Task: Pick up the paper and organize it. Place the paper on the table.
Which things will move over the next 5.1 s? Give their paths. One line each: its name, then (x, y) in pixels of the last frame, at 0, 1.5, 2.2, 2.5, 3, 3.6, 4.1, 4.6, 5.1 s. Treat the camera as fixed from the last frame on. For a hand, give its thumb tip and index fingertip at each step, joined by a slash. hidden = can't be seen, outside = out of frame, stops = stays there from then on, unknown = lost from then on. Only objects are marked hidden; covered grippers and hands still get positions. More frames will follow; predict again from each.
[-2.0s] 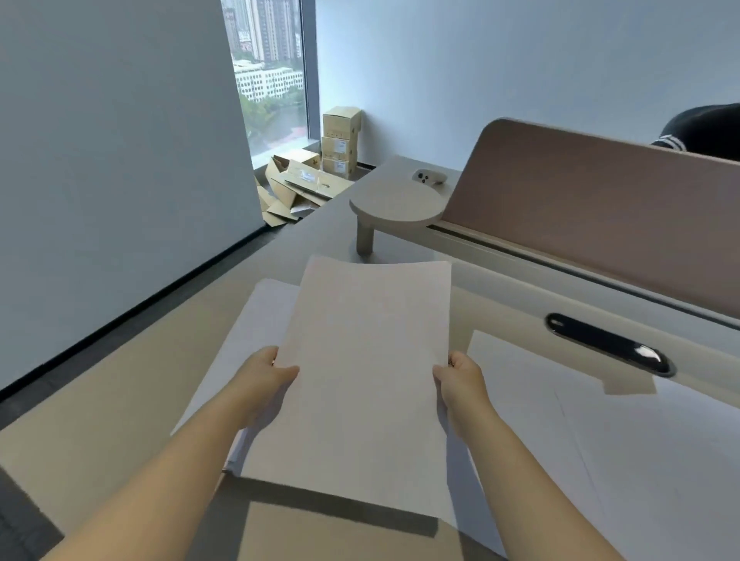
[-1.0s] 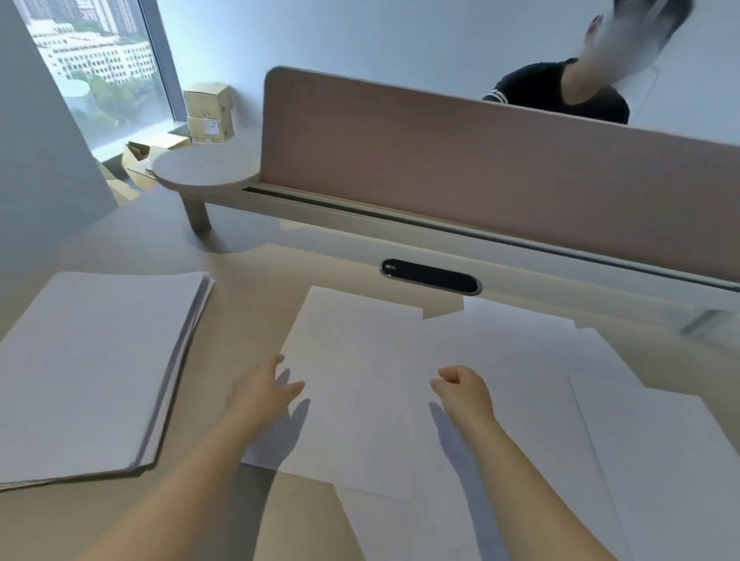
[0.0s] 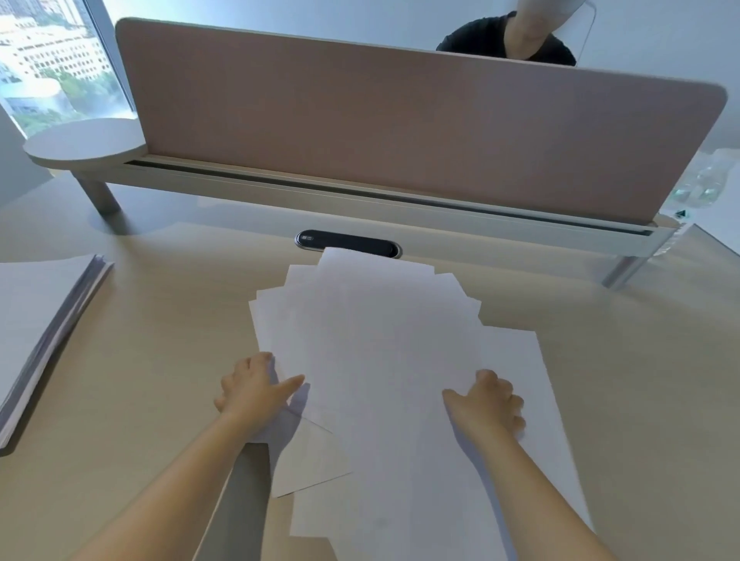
bunch of loose white sheets: (399, 399) (363, 389) (363, 388) (361, 380) (353, 379) (345, 396) (328, 333) (295, 199) (314, 295)
left hand: (299, 369)/(265, 348) (258, 341)/(256, 375) (278, 358)/(263, 355) (253, 349)/(251, 361) (288, 339)/(252, 333) (284, 406)/(261, 412) (247, 368)/(242, 380) (165, 251)/(159, 227) (212, 299)/(203, 281)
right hand: (450, 390)/(477, 375) (445, 366)/(459, 351) (447, 367)/(439, 371) (463, 347)/(456, 354) (405, 343)/(405, 323) (407, 393)/(406, 389) (386, 357)/(398, 349) (357, 227)/(362, 202) (365, 271)/(373, 254)

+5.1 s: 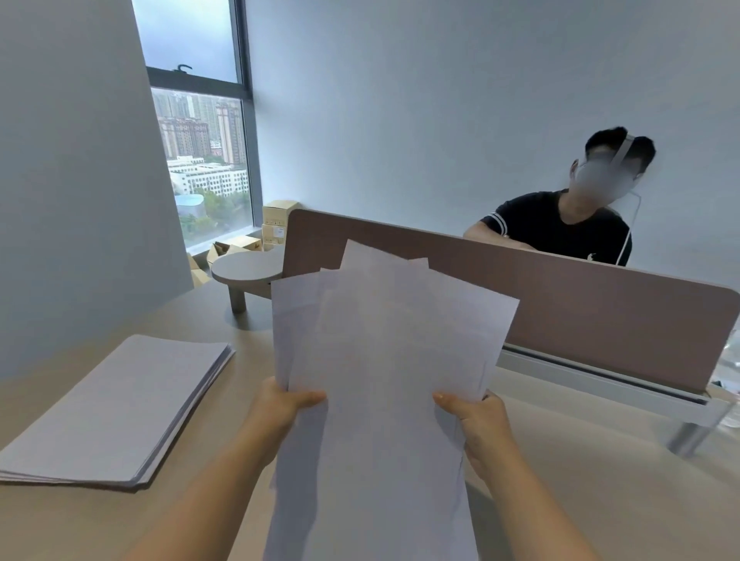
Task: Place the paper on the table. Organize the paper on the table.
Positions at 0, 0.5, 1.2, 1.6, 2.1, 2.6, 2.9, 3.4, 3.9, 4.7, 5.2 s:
bunch of loose white sheets: (379, 405) (381, 380) (389, 337) (380, 389) (386, 348) (380, 378) (384, 378) (381, 401) (380, 404) (398, 392) (344, 393)
left hand: (324, 396)/(322, 384) (332, 383)/(328, 347) (342, 341)/(336, 314) (332, 378)/(328, 353) (347, 334)/(344, 311) (341, 356)/(337, 328) (353, 351)/(351, 329) (339, 359)/(338, 337) (329, 392)/(333, 384) (360, 410)/(355, 386) (291, 390)/(290, 380)
right hand: (429, 395)/(436, 384) (434, 386)/(440, 364) (435, 343)/(445, 333) (431, 381)/(437, 368) (431, 347)/(438, 327) (422, 372)/(433, 356) (421, 359)/(430, 347) (429, 374)/(434, 358) (433, 375)/(437, 365) (435, 410)/(437, 399) (400, 389)/(388, 380)

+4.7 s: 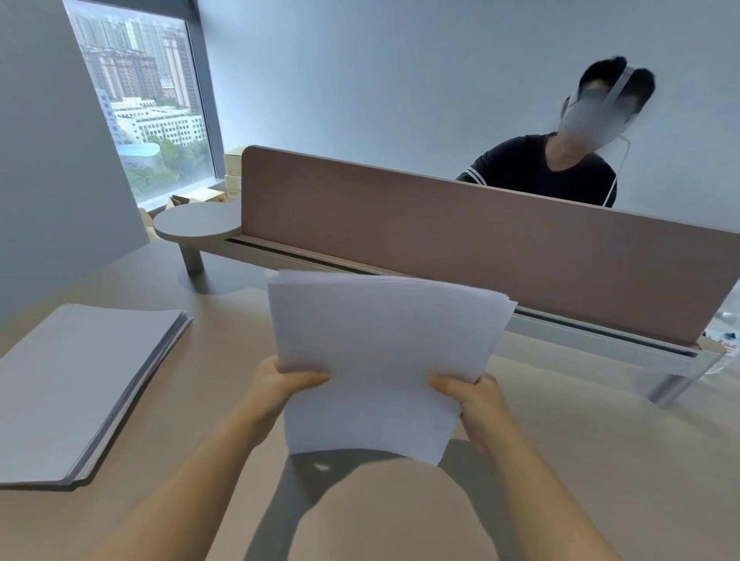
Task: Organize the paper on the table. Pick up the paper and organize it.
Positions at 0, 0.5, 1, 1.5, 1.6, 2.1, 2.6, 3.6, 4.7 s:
stack of white paper: (75, 387) (75, 387) (75, 387) (54, 396) (53, 393) (96, 397) (177, 489) (163, 548) (199, 509)
bunch of loose white sheets: (379, 364) (317, 365) (100, 375) hidden hidden hidden hidden hidden hidden
left hand: (335, 389)/(329, 359) (253, 365)/(253, 353) (30, 349)/(30, 351) (16, 380)/(4, 384) (14, 382)/(6, 387) (62, 387)/(77, 378) (148, 444)/(158, 433) (158, 432)/(176, 382) (197, 423)/(191, 401)
right hand: (422, 382)/(424, 369) (381, 357)/(368, 349) (175, 353)/(166, 353) (136, 379)/(168, 379) (128, 377)/(159, 380) (170, 379)/(188, 369) (255, 467)/(282, 442) (291, 508)/(297, 505) (313, 464)/(334, 451)

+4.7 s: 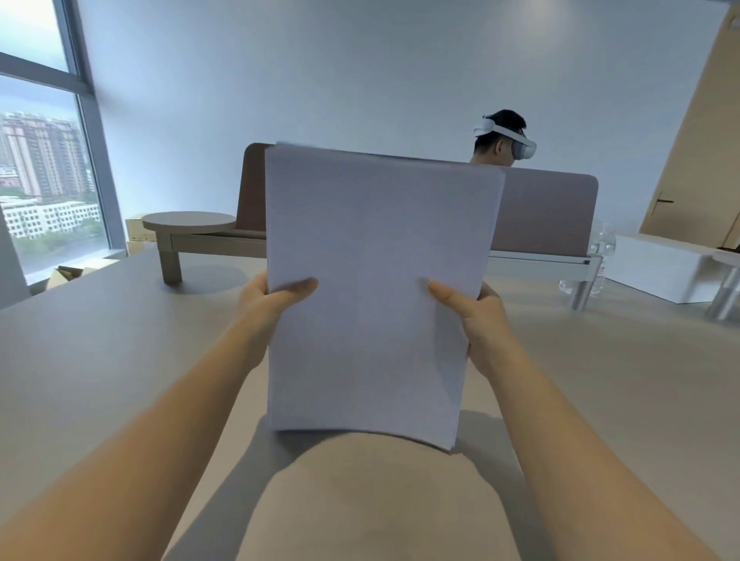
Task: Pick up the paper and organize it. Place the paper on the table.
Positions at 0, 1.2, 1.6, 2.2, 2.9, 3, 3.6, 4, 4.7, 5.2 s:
stack of white paper: (372, 295) (323, 304) (319, 372) (370, 349) (351, 333) (351, 327) (351, 330) (348, 334) (310, 366) (351, 309)
left hand: (323, 279)/(311, 266) (278, 285)/(266, 267) (312, 307)/(308, 294) (286, 319)/(283, 312) (273, 305)/(263, 293) (270, 294)/(257, 281) (269, 304)/(265, 297) (265, 332)/(261, 315) (267, 295)/(264, 279) (297, 307)/(295, 294)
right hand: (424, 283)/(434, 275) (418, 291)/(472, 263) (410, 326)/(411, 323) (447, 338)/(454, 325) (429, 319)/(443, 320) (425, 311)/(441, 307) (433, 316)/(450, 307) (427, 331)/(435, 319) (356, 320)/(367, 309) (400, 305)/(416, 301)

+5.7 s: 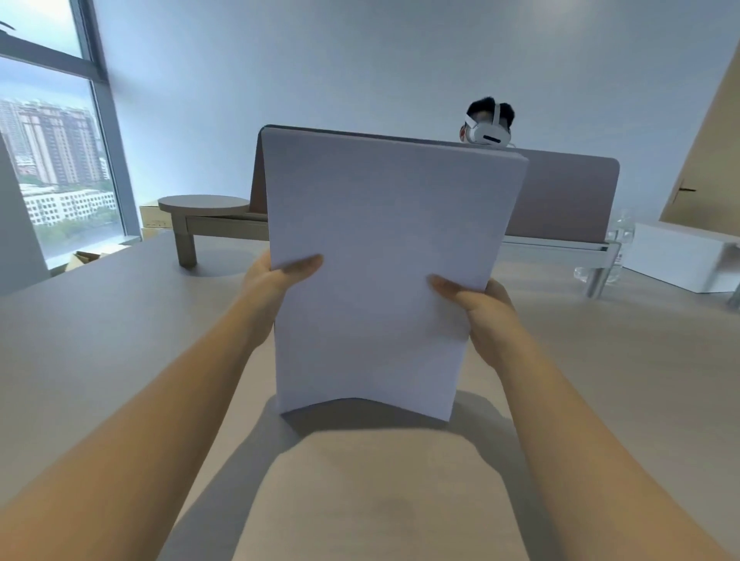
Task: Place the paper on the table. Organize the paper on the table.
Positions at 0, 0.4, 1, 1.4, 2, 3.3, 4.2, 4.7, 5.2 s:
stack of white paper: (379, 275) (376, 271) (380, 271) (338, 283) (361, 337) (362, 310) (340, 327) (362, 296) (390, 287)
left hand: (323, 257)/(320, 239) (326, 278)/(317, 260) (328, 293)/(323, 276) (301, 268)/(288, 250) (309, 286)/(262, 225) (276, 279)/(267, 266) (287, 272)/(287, 253) (286, 265)/(213, 244) (332, 254)/(331, 239)
right hand: (427, 276)/(435, 267) (420, 292)/(432, 283) (421, 279)/(434, 272) (422, 280)/(477, 249) (430, 308)/(433, 298) (444, 304)/(461, 289) (394, 295)/(434, 233) (415, 278)/(423, 276) (446, 275)/(448, 268)

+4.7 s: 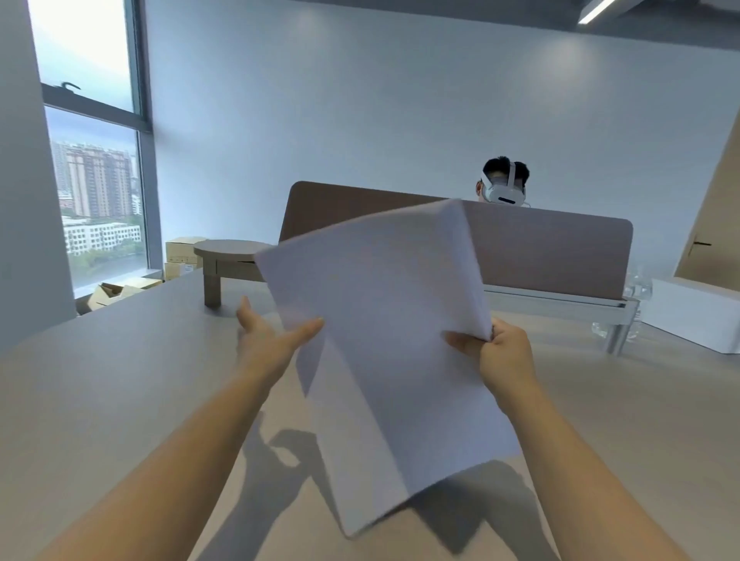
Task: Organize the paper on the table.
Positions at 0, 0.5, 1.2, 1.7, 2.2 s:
stack of white paper: (391, 353) (420, 347) (424, 351) (415, 375) (418, 386)
left hand: (319, 320)/(251, 295) (365, 313)/(365, 298) (373, 312)/(371, 310) (381, 341)/(375, 340) (371, 360)/(369, 355)
right hand: (443, 338)/(452, 337) (474, 338)/(477, 331) (482, 332)/(490, 322) (451, 357)/(451, 349) (453, 367)/(457, 367)

